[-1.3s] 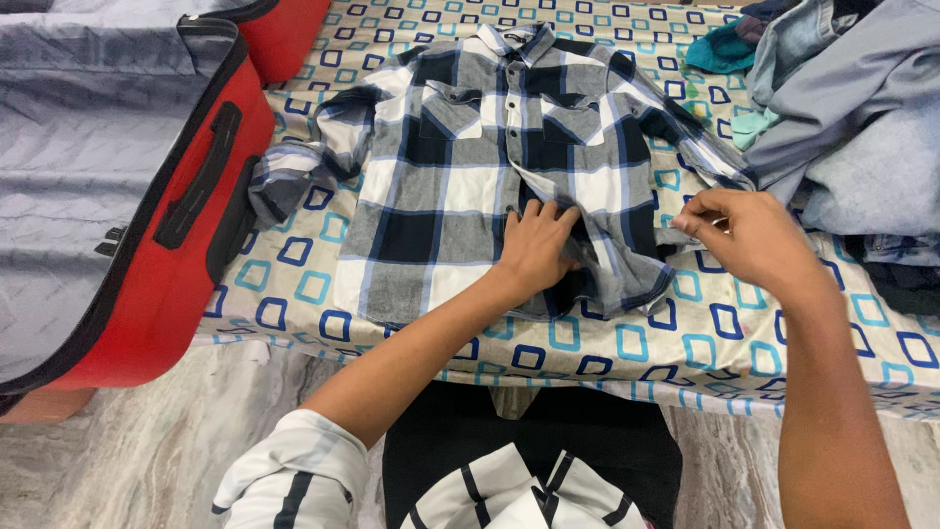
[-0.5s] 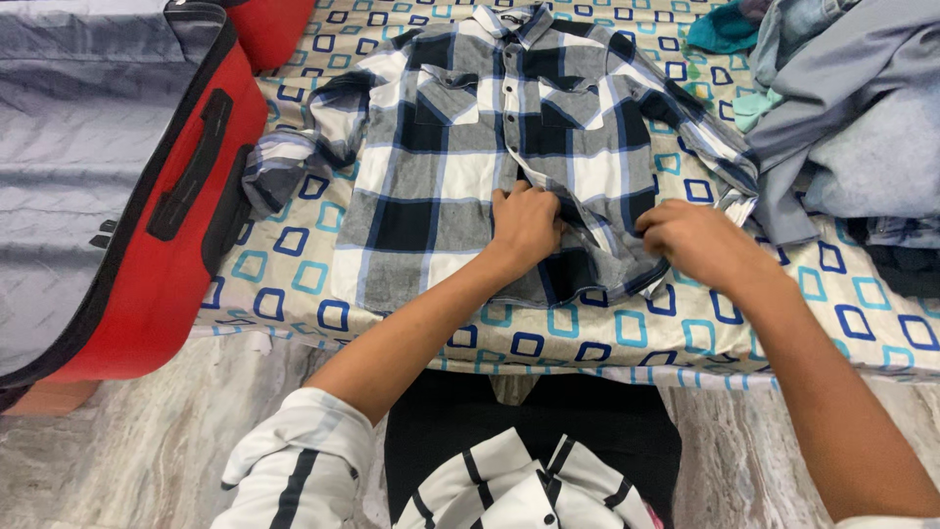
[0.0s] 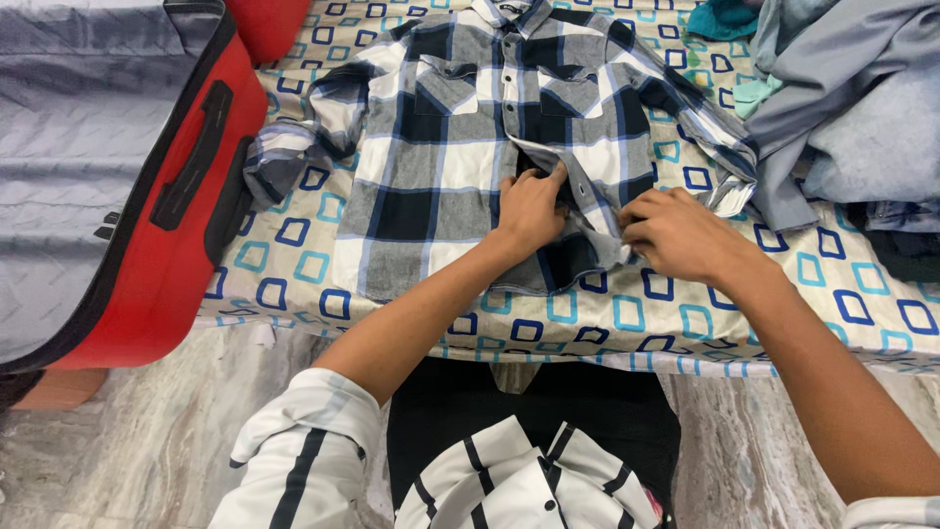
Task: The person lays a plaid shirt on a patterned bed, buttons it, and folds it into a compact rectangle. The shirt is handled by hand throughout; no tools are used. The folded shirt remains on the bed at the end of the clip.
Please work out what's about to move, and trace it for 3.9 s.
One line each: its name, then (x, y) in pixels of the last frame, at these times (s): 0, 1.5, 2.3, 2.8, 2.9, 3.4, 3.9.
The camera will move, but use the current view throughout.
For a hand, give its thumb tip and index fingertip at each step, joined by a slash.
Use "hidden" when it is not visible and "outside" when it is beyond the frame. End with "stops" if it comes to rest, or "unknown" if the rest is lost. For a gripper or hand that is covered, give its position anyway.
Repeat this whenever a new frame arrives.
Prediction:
left hand: (562, 213)/(561, 160) (465, 246)/(473, 237) (499, 174)/(507, 171) (494, 181)/(505, 174) (497, 185)/(503, 178) (498, 181)/(500, 181) (491, 181)/(500, 169)
right hand: (636, 255)/(622, 244) (496, 213)/(505, 190) (539, 191)/(560, 158) (536, 225)/(539, 195) (527, 188)/(536, 180) (533, 183)/(520, 150) (510, 182)/(502, 164)

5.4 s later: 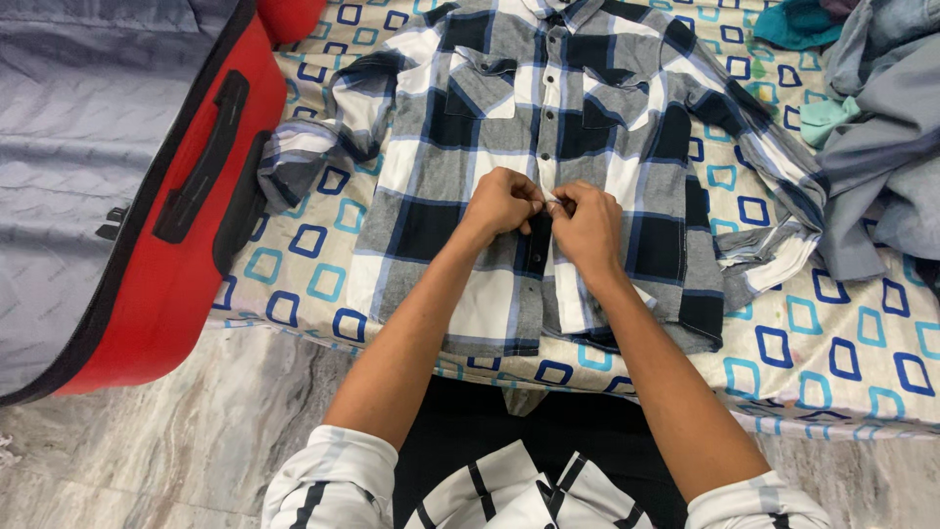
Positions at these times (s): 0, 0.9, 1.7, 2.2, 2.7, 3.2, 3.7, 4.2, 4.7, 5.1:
left hand: (538, 205)/(537, 203) (533, 204)/(537, 165) (534, 196)/(514, 167) (541, 208)/(532, 179) (531, 268)/(533, 263) (531, 265)/(528, 266) (528, 260)/(526, 261) (527, 255)/(514, 208) (533, 251)/(507, 218) (529, 261)/(518, 209)
right hand: (550, 204)/(555, 196) (553, 206)/(557, 198) (554, 196)/(556, 199) (554, 203)/(559, 197) (559, 273)/(571, 265) (550, 265)/(555, 257) (543, 263)/(547, 257) (541, 261)/(544, 255) (545, 252)/(548, 251) (541, 257)/(539, 248)

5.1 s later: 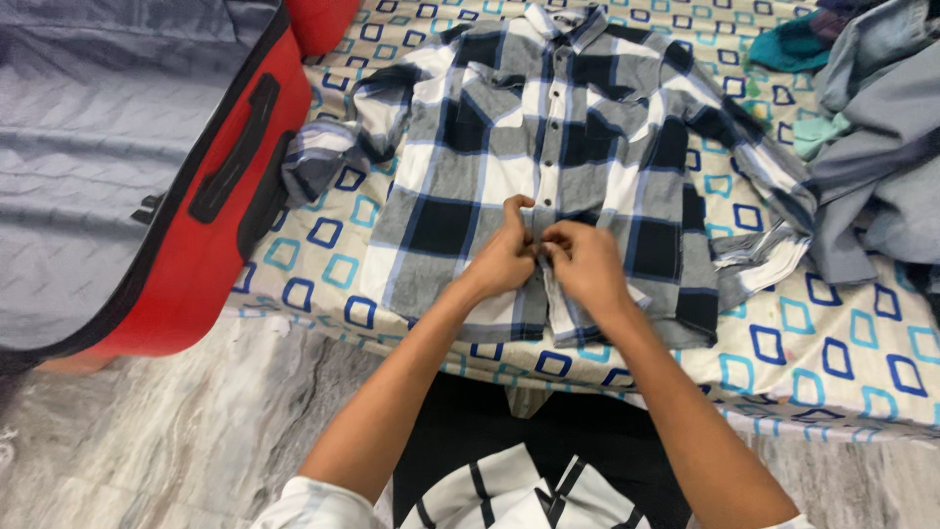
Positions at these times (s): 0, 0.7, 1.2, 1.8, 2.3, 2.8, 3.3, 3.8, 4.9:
blue, white and grey plaid shirt: (549, 170) (553, 183) (547, 162) (547, 160) (551, 167) (539, 181) (546, 213) (544, 232) (559, 175)
left hand: (537, 249)/(528, 200) (497, 83)/(501, 76) (483, 53)/(467, 51) (487, 51)/(496, 18) (486, 61)/(484, 38) (519, 107)/(562, 60) (500, 124)/(504, 93) (407, 56)/(409, 64) (521, 2)/(523, 4)
right hand: (548, 244)/(547, 236) (640, 132)/(644, 130) (647, 73)/(671, 43) (615, 53)/(645, 13) (641, 47)/(648, 48) (650, 65)/(676, 33) (675, 133)/(668, 74) (720, 88)/(710, 75) (738, 79)/(734, 64)

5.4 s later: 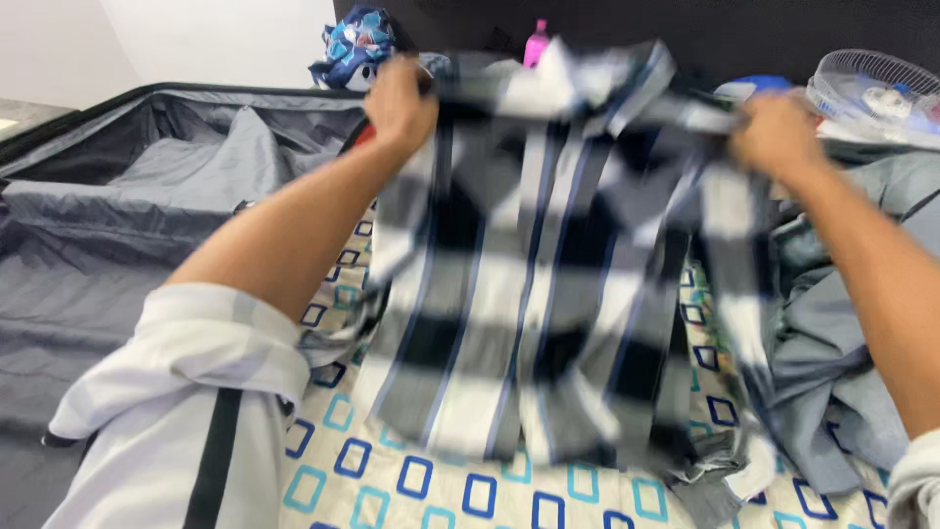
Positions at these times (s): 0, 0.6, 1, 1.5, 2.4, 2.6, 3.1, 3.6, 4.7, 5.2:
blue, white and grey plaid shirt: (539, 264) (586, 220) (538, 338) (528, 354) (502, 326) (503, 317) (476, 298) (498, 308) (543, 321) (533, 318)
left hand: (428, 99)/(419, 74) (404, 163)/(405, 148) (369, 411)/(370, 389) (369, 332)/(353, 317) (316, 297)/(294, 292) (341, 282)/(305, 260) (312, 241)/(271, 235) (384, 297)/(366, 292) (466, 342)/(472, 334) (441, 307)/(437, 291)
right hand: (742, 139)/(743, 127) (804, 220)/(795, 196) (702, 432)/(683, 409) (676, 401)/(675, 385) (434, 270)/(417, 264) (405, 251)/(373, 246) (410, 249)/(394, 245) (427, 225)/(425, 221) (519, 246)/(522, 220) (461, 192)/(459, 163)

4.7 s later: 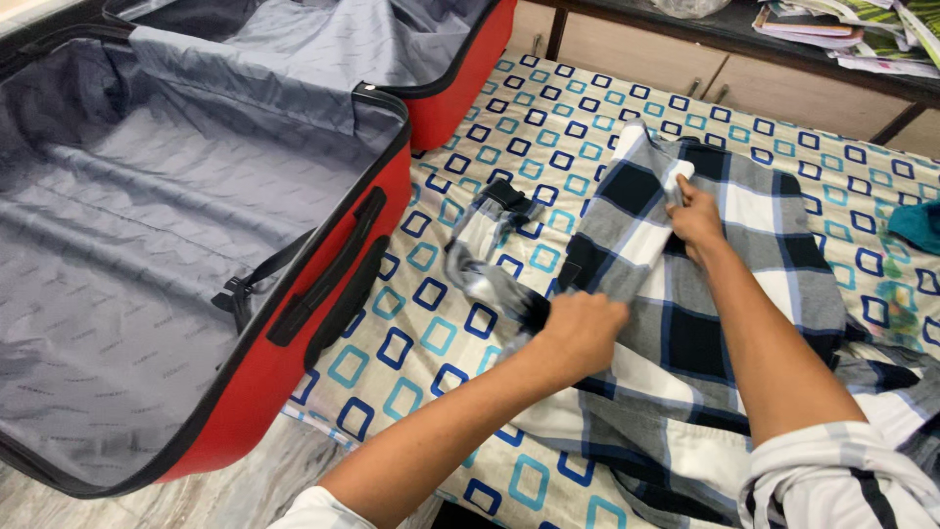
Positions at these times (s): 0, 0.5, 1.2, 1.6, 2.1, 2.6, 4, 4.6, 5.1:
blue, white and grey plaid shirt: (690, 316) (690, 317) (697, 313) (706, 340) (769, 414) (761, 435) (726, 368) (690, 335) (684, 332)
left hand: (599, 331)/(608, 323) (581, 286)/(580, 265) (604, 323)/(593, 287) (647, 315)/(643, 284) (601, 466)/(559, 413) (589, 526)/(578, 492) (675, 394)/(665, 354) (841, 367)/(850, 359) (874, 426)/(880, 380)
right hand: (664, 208)/(676, 175) (615, 129)/(621, 87) (633, 196)/(641, 164) (653, 263)/(651, 256) (596, 390)/(605, 323) (624, 406)/(633, 378) (852, 424)/(880, 392) (840, 263)/(842, 253) (808, 239)/(809, 225)

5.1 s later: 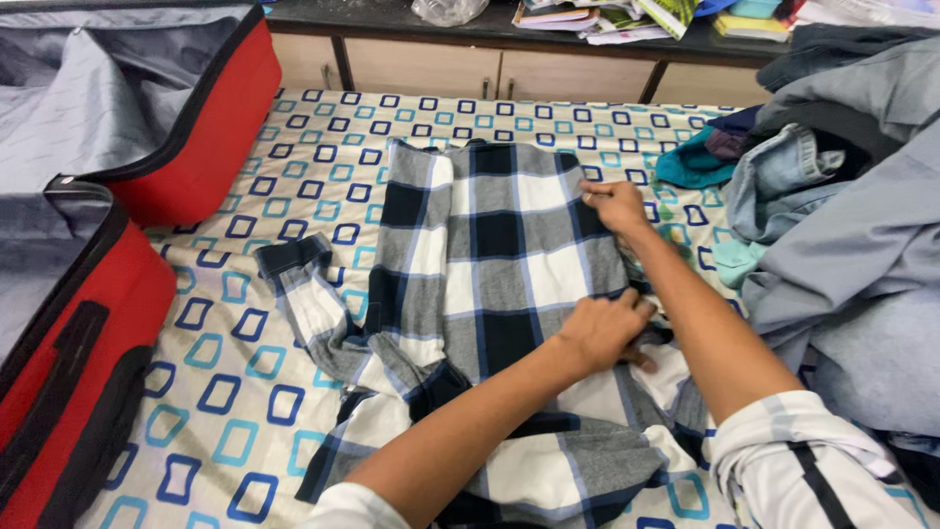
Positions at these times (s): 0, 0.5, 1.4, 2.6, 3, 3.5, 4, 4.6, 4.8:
blue, white and grey plaid shirt: (499, 323) (498, 324) (471, 349) (450, 396) (460, 370) (445, 390) (420, 408) (426, 412) (437, 399)
left hand: (650, 365)/(647, 320) (628, 331)/(609, 307) (480, 329)/(473, 313) (517, 370)/(521, 325) (532, 408)/(509, 364) (498, 384)/(488, 343) (474, 436)/(453, 424) (500, 508)/(485, 470) (499, 528)/(496, 484)
right hand: (584, 200)/(582, 187) (584, 211)/(585, 180) (459, 204)/(456, 186) (621, 351)/(601, 327) (633, 316)/(627, 308) (659, 286)/(724, 223) (537, 456)/(534, 404) outside/(543, 481) outside/(521, 527)

